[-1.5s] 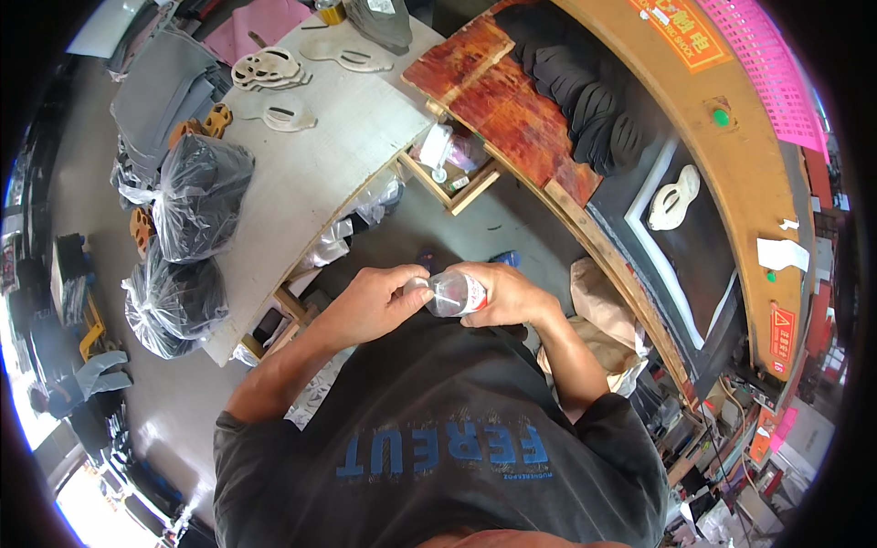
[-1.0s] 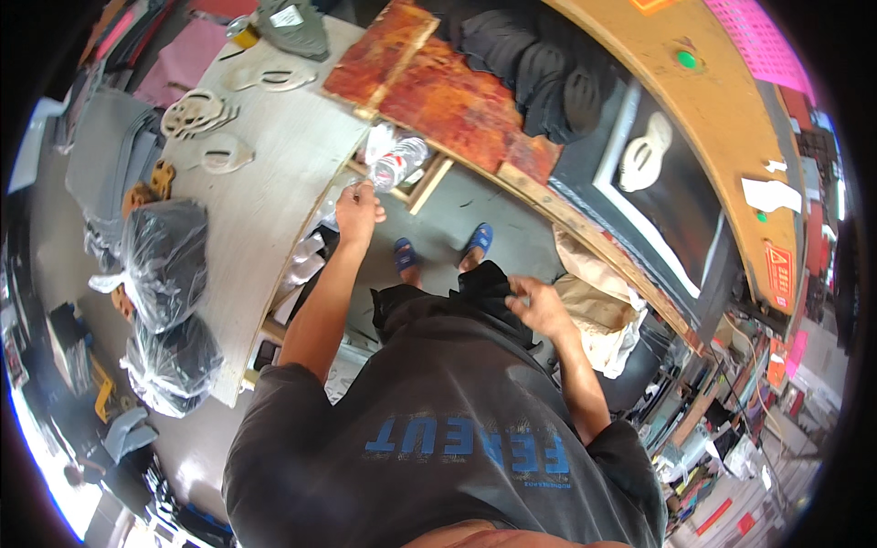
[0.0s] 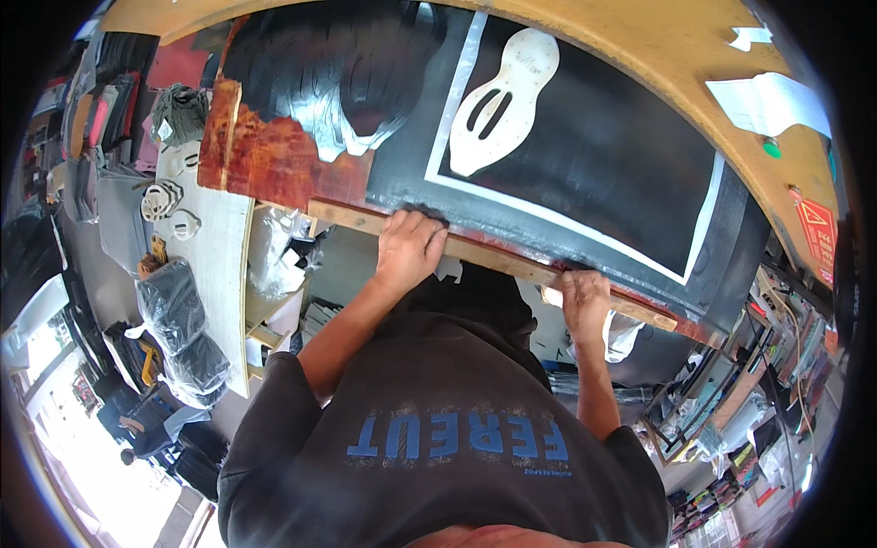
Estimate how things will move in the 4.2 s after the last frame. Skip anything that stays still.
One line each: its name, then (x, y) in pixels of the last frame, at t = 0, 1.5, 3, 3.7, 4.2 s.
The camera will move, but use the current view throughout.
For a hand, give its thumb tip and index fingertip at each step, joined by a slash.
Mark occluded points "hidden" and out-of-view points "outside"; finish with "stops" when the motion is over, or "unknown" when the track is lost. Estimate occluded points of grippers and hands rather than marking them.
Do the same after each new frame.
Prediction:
cream sole-shaped cutting die: (503, 103) (553, 73) outside stops
wooden sliding press table: (432, 137) (479, 107) (539, 28) (537, 5) (505, 6)
left hand: (439, 232)/(437, 230) (484, 167)/(468, 177) (506, 54)/(495, 56) (523, 12)/(510, 15) (510, 37)/(495, 47)
right hand: (567, 278)/(569, 278) (524, 126)/(557, 97) (742, 101)/(752, 101) (636, 69)/(639, 73) (624, 103)/(632, 110)

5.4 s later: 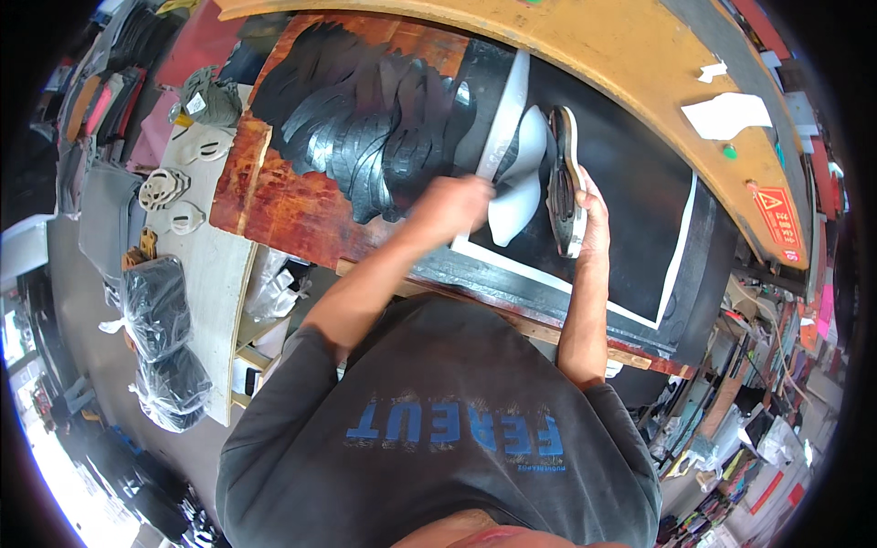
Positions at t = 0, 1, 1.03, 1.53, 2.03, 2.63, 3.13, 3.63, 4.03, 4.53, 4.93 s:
cream sole-shaped cutting die: (566, 182) (571, 143) (571, 143) hidden hidden (576, 106) (599, 184) (598, 194) (616, 204) (600, 171) (614, 122)
wooden sliding press table: (473, 178) (512, 157) (517, 153) (541, 105) (529, 92) (495, 183) (495, 183) (495, 183) (495, 183) (524, 161) (549, 133)
black sole-shaped cutout: (480, 144) (486, 65) (486, 65) (486, 65) (486, 65) (486, 65) (486, 65) hidden hidden hidden hidden
black sole-shaped cutout: hidden hidden hidden hidden hidden hidden (588, 191) (439, 133) (398, 146) stops
left hand: (485, 200)/(481, 205) (468, 208)/(466, 204) (474, 203)/(473, 199) (533, 144)/(535, 137) (545, 135)/(542, 129) (568, 162)/(553, 172) (578, 261)/(563, 233) (425, 192)/(427, 208) (359, 232)/(364, 248) (462, 211)/(460, 218) (553, 185)/(552, 178)
right hand: (577, 194)/(564, 164) (600, 192)/(620, 182) (608, 193)/(625, 185) (679, 159)/(698, 157) (610, 166)/(609, 165) (553, 138)/(578, 113) (607, 200)/(603, 171) (612, 209)/(597, 177) (604, 226)/(616, 199) (595, 198)/(618, 184) (692, 168)/(709, 171)

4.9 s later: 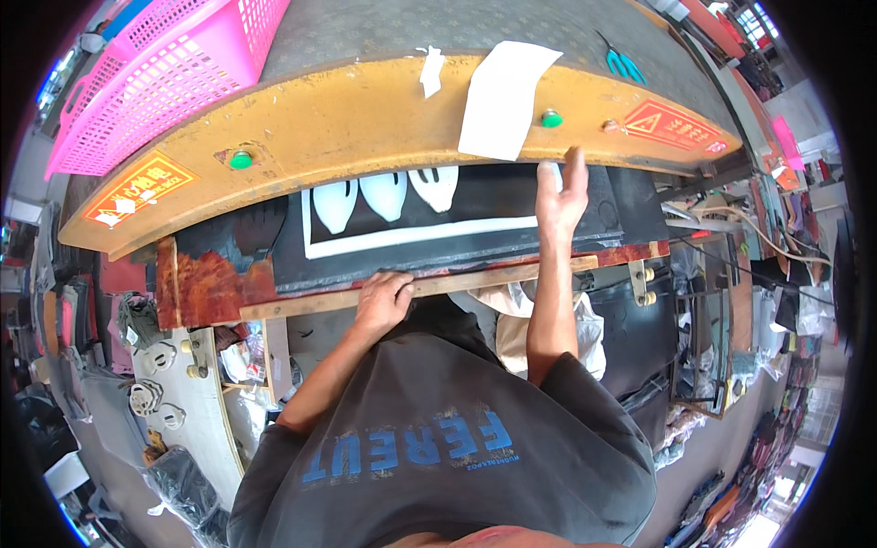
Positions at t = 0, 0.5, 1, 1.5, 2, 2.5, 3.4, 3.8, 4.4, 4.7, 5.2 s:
cream sole-shaped cutting die: (433, 184) (433, 184) (433, 184) (445, 232) (493, 267) (487, 272) (485, 229) (478, 178) (478, 178) (478, 178) (489, 225)
wooden sliding press table: (391, 233) (388, 219) (384, 243) (361, 298) (361, 298) (361, 298) (384, 271) (403, 231) (373, 219) (387, 235) (388, 294)
black sole-shaped cutout: hidden hidden hidden hidden (484, 264) (323, 310) (271, 327) stops
left hand: (410, 284)/(409, 276) (409, 240)/(405, 234) (418, 276)/(411, 270) (454, 324)/(448, 327) (527, 343)/(494, 300) (288, 364)/(298, 364) (380, 342)/(381, 342) (440, 279)/(437, 271) (442, 234)/(433, 231) (451, 268)/(443, 266) (515, 317)/(504, 321)
right hand: (535, 167)/(562, 150) (472, 220)/(472, 213) (474, 254)/(477, 248) (435, 270)/(442, 228) (505, 281)/(493, 250) (500, 283)/(485, 251) (499, 265)/(519, 238) (531, 160)/(560, 135) (492, 221)/(491, 217) (499, 249)/(502, 243) (492, 261)/(500, 221)

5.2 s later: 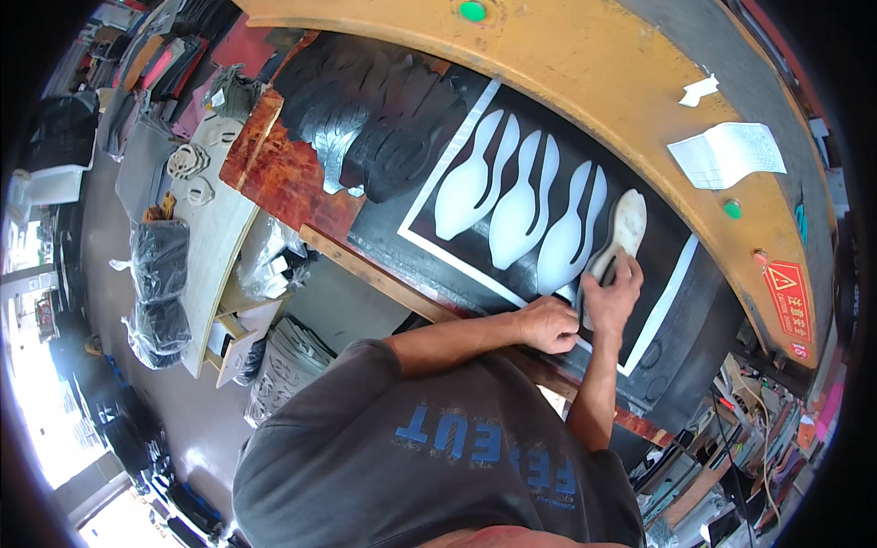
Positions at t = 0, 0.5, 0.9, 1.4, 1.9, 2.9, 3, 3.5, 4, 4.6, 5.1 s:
cream sole-shaped cutting die: (617, 247) (622, 302) (621, 302) (628, 305) (641, 305) hidden hidden (621, 373) (578, 417) (594, 426) (627, 466)
wooden sliding press table: (473, 205) (473, 205) (473, 205) (473, 205) (500, 242) (527, 262) (526, 263) (490, 296) (467, 315) stops
left hand: (571, 339)/(561, 334) (561, 373)/(556, 350) (570, 351)/(570, 321) (523, 339)/(532, 327) (520, 364)/(526, 357) (553, 351)/(551, 348) (553, 351)/(549, 347) (562, 416)/(562, 412) (535, 449)/(534, 448) (524, 442)/(519, 442) (524, 438)/(520, 439)
right hand: (592, 277)/(623, 251) (632, 327)/(626, 291) (624, 319)/(628, 290) (593, 334)/(626, 313) (630, 366)/(663, 362) (600, 375)/(607, 367) (600, 373)/(606, 364) (604, 383)/(639, 366) (597, 433)/(626, 409) (591, 443)/(610, 400) (637, 480)/(632, 454)

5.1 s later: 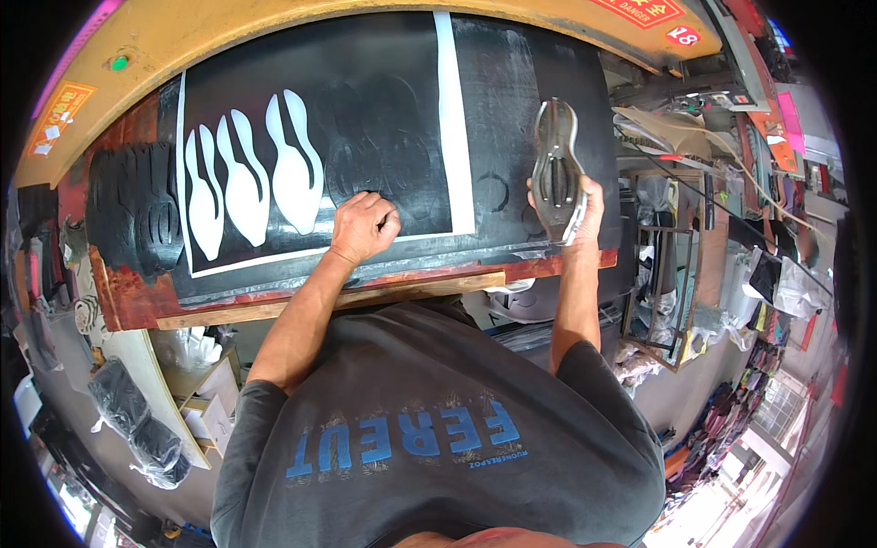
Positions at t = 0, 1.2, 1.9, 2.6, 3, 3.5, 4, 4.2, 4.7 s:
cream sole-shaped cutting die: (558, 171) (573, 275) (557, 279) (558, 281) (558, 284) (562, 279) (500, 152) (496, 160) (496, 160)
left hand: (392, 212)/(388, 216) (374, 190)/(369, 193) (371, 190)/(367, 192) (373, 193)/(369, 196) (374, 192)/(370, 195) (375, 193)/(371, 197) (378, 202)/(374, 200) (378, 229)/(378, 205) (382, 245)/(384, 213)
right hand: (588, 179)/(553, 159) (592, 295)/(573, 268) (571, 307)/(557, 276) (575, 309)/(552, 279) (577, 312)/(554, 283) (583, 306)/(560, 279) (505, 190)/(526, 166) (532, 219)/(528, 216) (346, 439)/(311, 431)

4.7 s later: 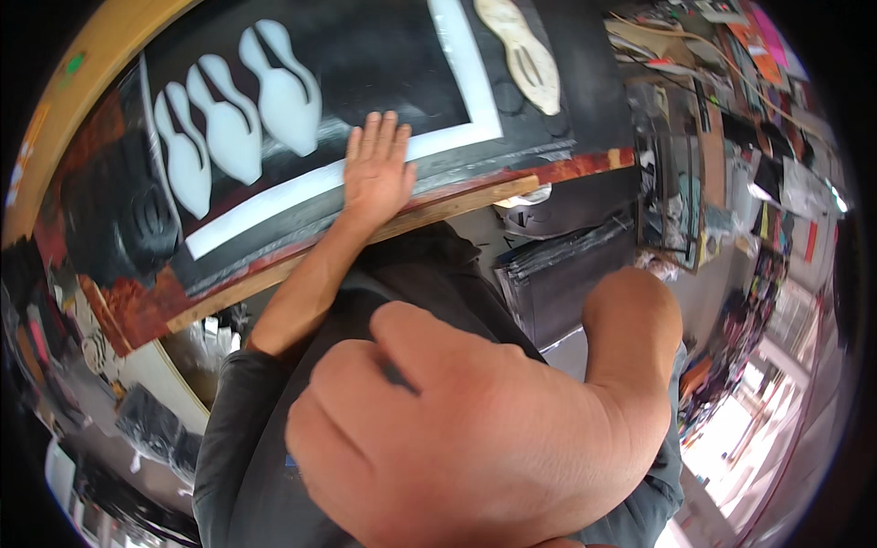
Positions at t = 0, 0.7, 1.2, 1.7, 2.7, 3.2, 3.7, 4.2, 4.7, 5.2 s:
glossy black sheet: (302, 82) (304, 92) (305, 116) (314, 112) (320, 107) (329, 117) (305, 103) stops
black sole-shaped cutout: (343, 62) (343, 62) (343, 62) (348, 108) (352, 100) (393, 15) (328, 89) (320, 119) (323, 116) (314, 114)
left hand: (407, 164)/(403, 128) (355, 179)/(360, 178) (351, 193)/(364, 199) (347, 157)/(362, 136) (363, 163)/(374, 157) (385, 195)/(385, 222) (385, 99)/(349, 106) (332, 180)/(349, 161) (332, 170)/(346, 174) (326, 160)/(338, 169)
right hand: (460, 405)/(416, 412) (392, 138)/(364, 113) (387, 170)/(362, 136) (383, 165)/(352, 119) (383, 137)/(390, 138) outside (361, 86)/(346, 75) (344, 172)/(331, 129) (341, 167)/(329, 133) (334, 128)/(323, 123)

